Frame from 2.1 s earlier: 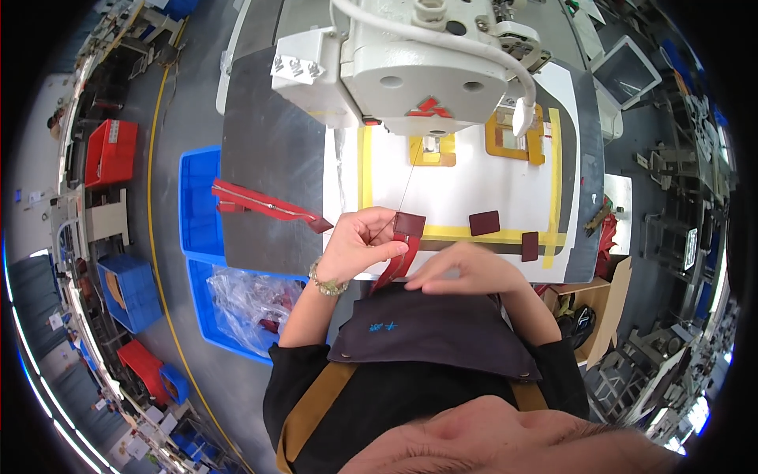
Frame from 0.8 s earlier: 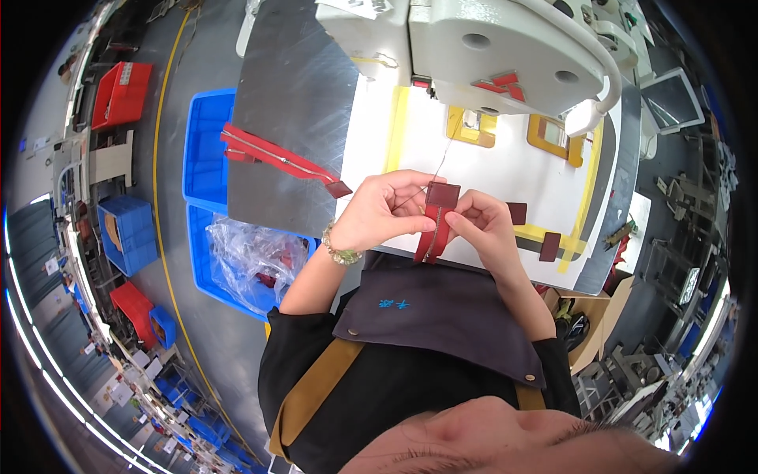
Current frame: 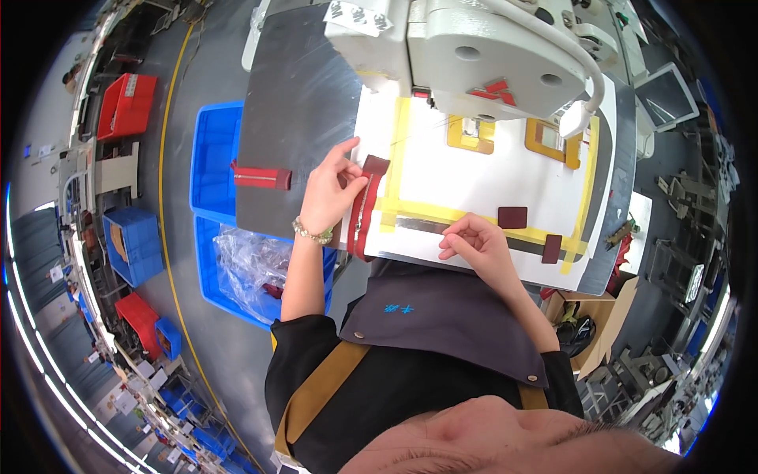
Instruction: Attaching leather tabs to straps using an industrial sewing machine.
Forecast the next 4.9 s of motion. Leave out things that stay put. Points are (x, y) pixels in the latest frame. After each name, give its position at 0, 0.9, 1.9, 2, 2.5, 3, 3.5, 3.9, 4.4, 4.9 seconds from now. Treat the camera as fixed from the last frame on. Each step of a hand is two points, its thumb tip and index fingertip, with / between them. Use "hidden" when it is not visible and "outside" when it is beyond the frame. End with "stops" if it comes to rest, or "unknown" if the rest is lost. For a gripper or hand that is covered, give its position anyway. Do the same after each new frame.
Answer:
dark red leather tab: (512, 217) (520, 221) (482, 208) (477, 202) (480, 191) (483, 192) (482, 190) (478, 192) (475, 142) (471, 127)
left hand: (363, 182)/(356, 140) (504, 217)/(508, 211) (475, 221)/(470, 213) (474, 212)/(467, 208) (474, 197)/(466, 195) (476, 191)/(467, 194) (472, 196)/(458, 200) (471, 198)/(448, 198) (466, 165)/(453, 154) (454, 164)/(459, 132)
right hand: (451, 238)/(448, 237) (490, 292)/(493, 291) (488, 212)/(487, 213) (482, 211)/(482, 210) (477, 205)/(477, 205) (481, 204)/(479, 207) (478, 201)/(477, 205) (472, 204)/(471, 206) (479, 144)/(481, 152) (475, 121)/(475, 128)

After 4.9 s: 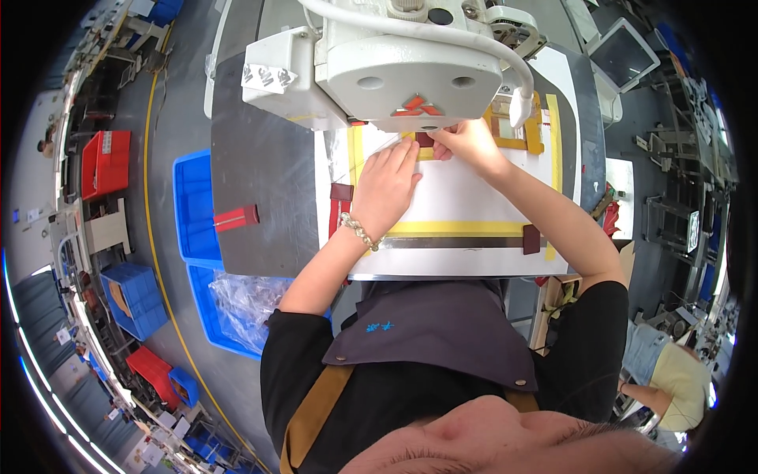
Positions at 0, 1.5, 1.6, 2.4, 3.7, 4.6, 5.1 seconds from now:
left hand: (418, 177)/(417, 145) (413, 184)/(417, 148) (413, 184)/(416, 148) (402, 176)/(410, 152) (396, 172)/(395, 161) (395, 173)/(394, 161) (392, 178)/(392, 166)
right hand: (431, 130)/(434, 137) (463, 160)/(442, 145) (464, 160)/(442, 145) (461, 162)/(436, 146) (462, 167)/(449, 161) (464, 159)/(443, 150) (461, 164)/(435, 151)

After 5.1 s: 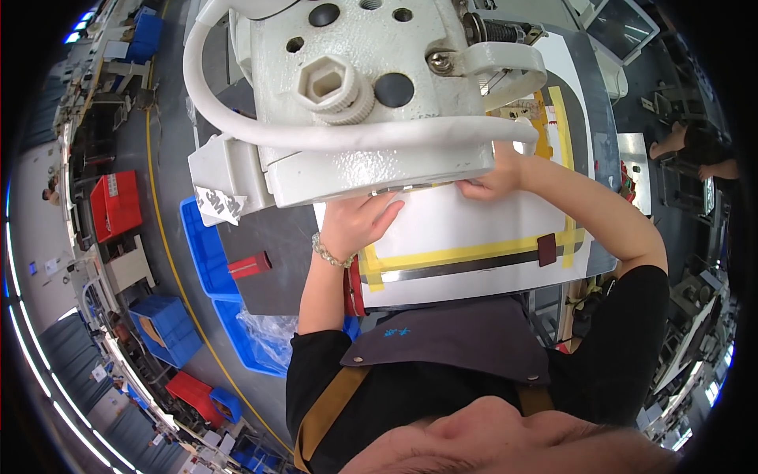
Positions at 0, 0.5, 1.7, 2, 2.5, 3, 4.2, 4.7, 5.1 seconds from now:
red zipper strap: hidden hidden hidden hidden (570, 255) (567, 254) (519, 160) (512, 140) (504, 144)
left hand: (395, 205)/(393, 193) (399, 200)/(405, 181) (361, 234)/(364, 219) (286, 255)/(283, 243) (224, 324)/(217, 322) (259, 269)/(257, 261) (461, 200)/(465, 179) (483, 219)/(469, 171) (478, 214)/(462, 169)
right hand: (465, 180)/(435, 173) (455, 182)/(439, 171) (593, 173)/(593, 158) (643, 261)/(642, 252) (593, 240)/(600, 233) (600, 226)/(599, 231) (554, 144)/(537, 136) (539, 118)/(525, 110) (561, 120)/(586, 112)

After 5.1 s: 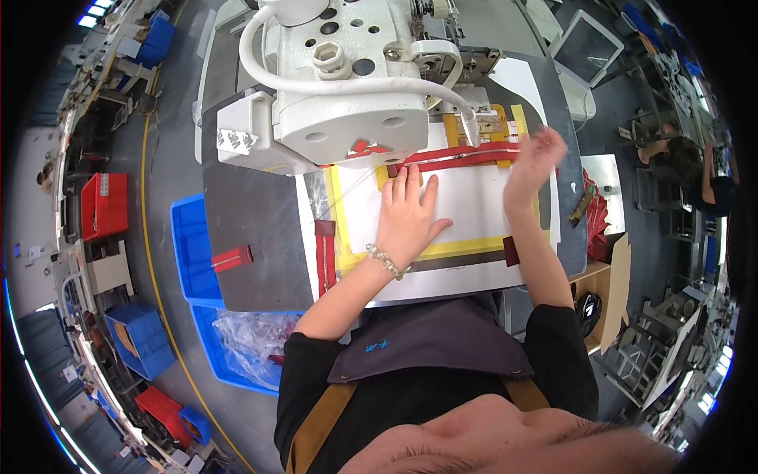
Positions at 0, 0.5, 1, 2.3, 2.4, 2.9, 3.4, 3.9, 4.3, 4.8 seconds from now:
red zipper strap: (471, 155) (490, 155) (507, 154) (501, 160) (502, 160) (518, 148) hidden hidden hidden hidden
left hand: (448, 220)/(434, 177) (422, 227)/(427, 205) (418, 227)/(419, 202) (406, 238)/(404, 213) (409, 233)/(417, 208) (411, 246)/(419, 219) (431, 225)/(436, 200) (425, 218)/(430, 193) (389, 243)/(399, 219) (380, 221)/(392, 200)
right hand: (522, 131)/(544, 123) (428, 152)/(420, 137) (446, 177)/(429, 167) (445, 190)/(426, 171) (447, 190)/(428, 170) (448, 185)/(431, 170) (478, 207)/(463, 195) (474, 197)/(458, 186) (453, 189)/(438, 178) (448, 187)/(433, 176)

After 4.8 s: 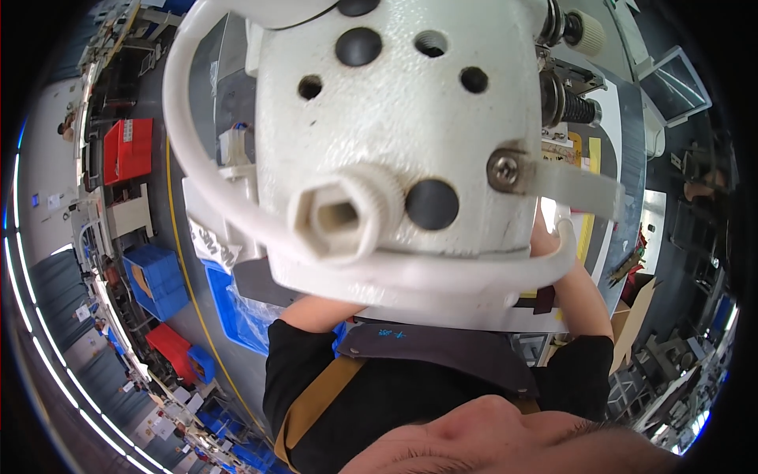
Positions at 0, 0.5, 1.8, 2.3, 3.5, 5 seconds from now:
red zipper strap: hidden (573, 201) (587, 206) (594, 208) (547, 197) (544, 195)
left hand: (411, 230)/(429, 211) (418, 213)/(422, 202) (417, 209)/(405, 182) (424, 216)/(425, 181) (384, 244)/(404, 217) (429, 211)/(434, 183)
right hand: (495, 214)/(481, 199) (480, 215)/(473, 198) (478, 217)/(486, 208) (479, 218)/(478, 204) (462, 212)/(455, 187) (460, 211)/(454, 184)

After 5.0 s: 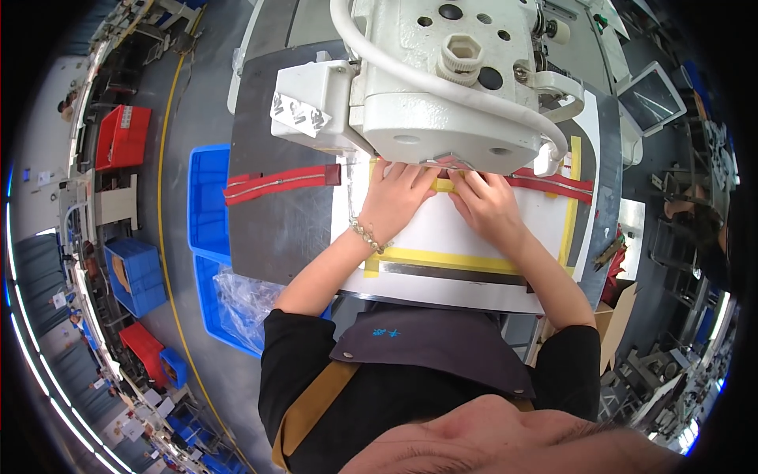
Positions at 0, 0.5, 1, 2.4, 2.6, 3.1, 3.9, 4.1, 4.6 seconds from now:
dark red leather tab: (443, 173) (442, 176) (444, 176) (449, 169) (449, 170) (446, 168) (432, 160) hidden hidden
red zipper strap: (533, 181) (534, 181) (536, 181) (533, 177) (532, 177) (529, 174) (525, 166) (526, 154) (542, 156)
left hand: (430, 196)/(436, 169) (432, 194)/(437, 172) (429, 194)/(439, 172) (433, 184)/(441, 164) (433, 186)/(441, 166) (431, 184)/(437, 166) (410, 173)/(413, 146) (416, 163)/(413, 140) (431, 170)/(424, 130)
right hand: (458, 197)/(455, 170) (456, 198)/(455, 176) (456, 197)/(456, 176) (457, 193)/(466, 180) (457, 196)/(469, 184) (456, 192)/(467, 182) (456, 186)/(461, 176) (458, 175)/(462, 165) (465, 174)/(474, 166)

